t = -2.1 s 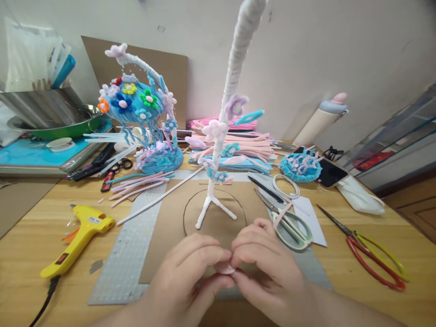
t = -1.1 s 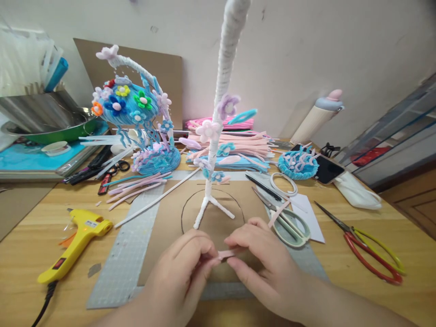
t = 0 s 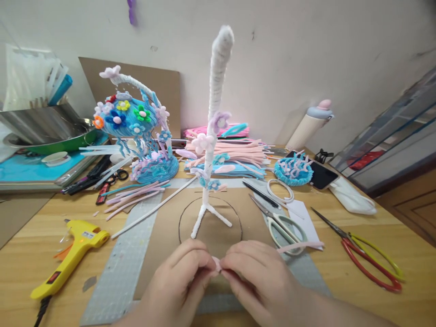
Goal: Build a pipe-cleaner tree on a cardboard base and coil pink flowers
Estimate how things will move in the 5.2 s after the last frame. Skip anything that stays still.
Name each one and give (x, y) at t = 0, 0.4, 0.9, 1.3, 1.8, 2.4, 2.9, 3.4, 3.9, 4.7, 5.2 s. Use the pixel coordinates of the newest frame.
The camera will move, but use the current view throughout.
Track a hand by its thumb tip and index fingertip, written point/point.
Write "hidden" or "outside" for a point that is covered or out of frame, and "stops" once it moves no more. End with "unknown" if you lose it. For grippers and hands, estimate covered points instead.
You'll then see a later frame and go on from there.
pink pipe cleaner with coiled end: (216, 264) (219, 267) (219, 269) (219, 268) (217, 264) (210, 246) (235, 185) (247, 196) (240, 203) (255, 204) (250, 200)
left hand: (206, 267)/(216, 272) (207, 271)/(219, 274) (208, 270)/(219, 275) (204, 265)/(213, 275) (219, 256)/(209, 263) (211, 239)/(199, 244) (235, 177)/(223, 189) (242, 183)/(235, 206) (221, 201)/(225, 214) (232, 218)/(240, 212) (239, 206)/(240, 211)
right hand: (231, 270)/(221, 275) (232, 272)/(225, 277) (232, 275)/(225, 279) (234, 276)/(226, 278) (221, 272)/(228, 270) (211, 260)/(219, 251) (238, 200)/(237, 198) (247, 213)/(242, 208) (238, 216)/(238, 210) (256, 217)/(264, 213) (249, 212)/(252, 207)

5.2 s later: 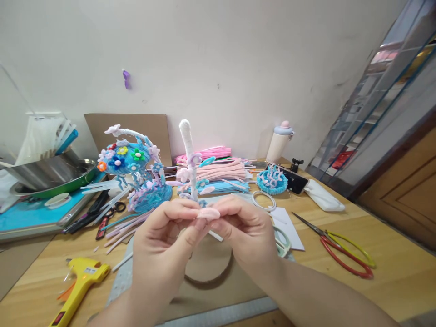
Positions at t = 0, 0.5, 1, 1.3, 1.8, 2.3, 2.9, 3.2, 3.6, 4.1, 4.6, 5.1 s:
pink pipe cleaner with coiled end: (209, 214) (215, 239) (223, 254) (221, 257) (216, 255) (217, 253) (219, 240) (222, 246) (223, 230) (219, 193) (212, 198) (208, 214)
left hand: (204, 219)/(201, 221) (205, 241)/(203, 257) (214, 260)/(216, 255) (206, 257)/(215, 255) (205, 261)/(215, 267) (205, 263)/(216, 258) (193, 248)/(195, 259) (162, 251)/(173, 265) (200, 227)/(202, 205) (216, 215)/(209, 207) (205, 204)/(202, 208) (204, 216)/(206, 217)
right hand: (211, 222)/(210, 219) (218, 238)/(217, 237) (227, 249)/(225, 244) (226, 254)/(221, 251) (221, 251)/(217, 254) (223, 251)/(217, 252) (230, 239)/(222, 239) (231, 242)/(225, 241) (225, 231)/(222, 229) (221, 193)/(220, 191) (215, 199)/(212, 201) (210, 216)/(205, 216)

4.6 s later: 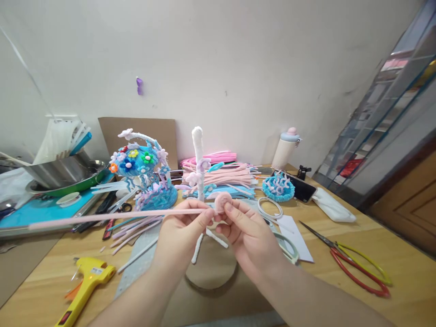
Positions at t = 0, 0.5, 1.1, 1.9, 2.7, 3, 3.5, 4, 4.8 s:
pink pipe cleaner with coiled end: (221, 203) (217, 219) (214, 249) (212, 262) (212, 260) (208, 252) (208, 253) (212, 257) (213, 258)
left hand: (215, 208)/(211, 213) (213, 221)/(214, 222) (210, 254)/(209, 258) (209, 259)/(212, 262) (214, 260)/(213, 269) (209, 252)/(212, 266) (208, 254)/(210, 264) (211, 260)/(213, 267) (208, 259)/(206, 265)
right hand: (225, 204)/(221, 206) (219, 221)/(214, 221) (213, 248)/(214, 253) (208, 266)/(217, 268) (215, 250)/(214, 257) (209, 253)/(208, 264) (213, 251)/(209, 255) (209, 260)/(208, 270) (210, 260)/(214, 271)

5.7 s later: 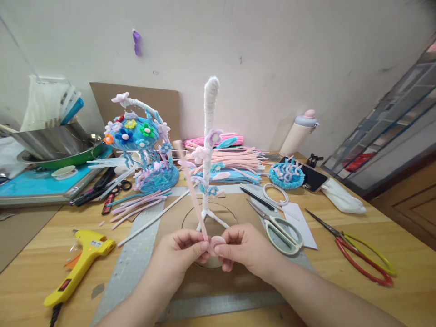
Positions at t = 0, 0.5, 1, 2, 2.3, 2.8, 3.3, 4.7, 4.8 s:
left hand: (214, 242)/(210, 245) (214, 242)/(211, 245) (217, 251)/(213, 257) (214, 239)/(212, 248) (213, 239)/(212, 255) (212, 240)/(207, 263) (212, 249)/(213, 251) unknown
right hand: (213, 248)/(220, 255) (211, 252)/(217, 256) (207, 261)/(214, 266) (210, 250)/(208, 254) (213, 247)/(212, 266) (214, 241)/(216, 264) (213, 252)/(222, 275) (212, 243)/(219, 251) (208, 247)/(217, 256)

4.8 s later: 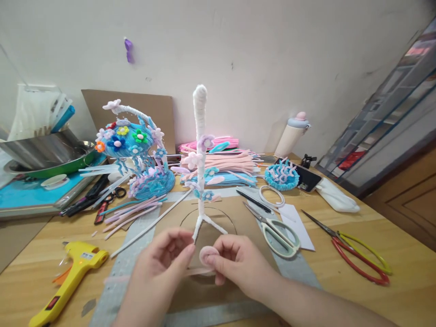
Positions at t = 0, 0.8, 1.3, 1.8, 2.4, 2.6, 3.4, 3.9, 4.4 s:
pink pipe cleaner with coiled end: (208, 256) (208, 263) (218, 282) (213, 265) (207, 252) (205, 248) stops
left hand: (197, 253)/(195, 249) (211, 258)/(206, 270) (224, 282)/(219, 288) (219, 258)/(212, 267) (208, 245)/(206, 255) (205, 242)/(204, 251) stops
right hand: (203, 256)/(213, 265) (211, 250)/(212, 251) (212, 265)/(213, 270) (214, 252)/(216, 258) (212, 245)/(220, 253) (211, 245)/(218, 252) (210, 247)/(210, 252) (212, 239)/(217, 245) (212, 240)/(214, 244)

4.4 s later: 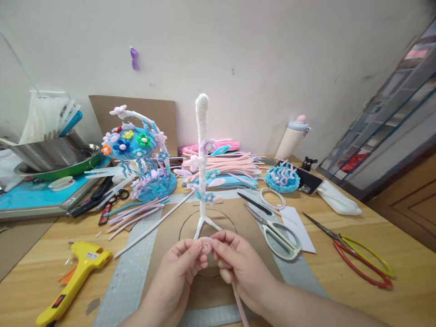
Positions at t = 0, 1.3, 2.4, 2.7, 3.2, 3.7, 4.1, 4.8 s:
pink pipe cleaner with coiled end: (206, 245) (210, 246) (209, 259) (210, 261) (207, 256) (203, 246) (207, 246) (208, 256)
left hand: (206, 243)/(207, 248) (204, 238)/(206, 243) (210, 261)/(209, 271) (216, 267)/(211, 275) (215, 251)/(209, 255) (206, 240)/(202, 245) (208, 241)/(205, 244) (210, 247)/(205, 247)
right hand: (213, 240)/(215, 244) (214, 240)/(219, 246) (217, 255)/(215, 261) (219, 254)/(215, 262) (213, 247)/(216, 253) (210, 247)/(217, 250) (207, 246)/(215, 251) (209, 252)/(217, 257)

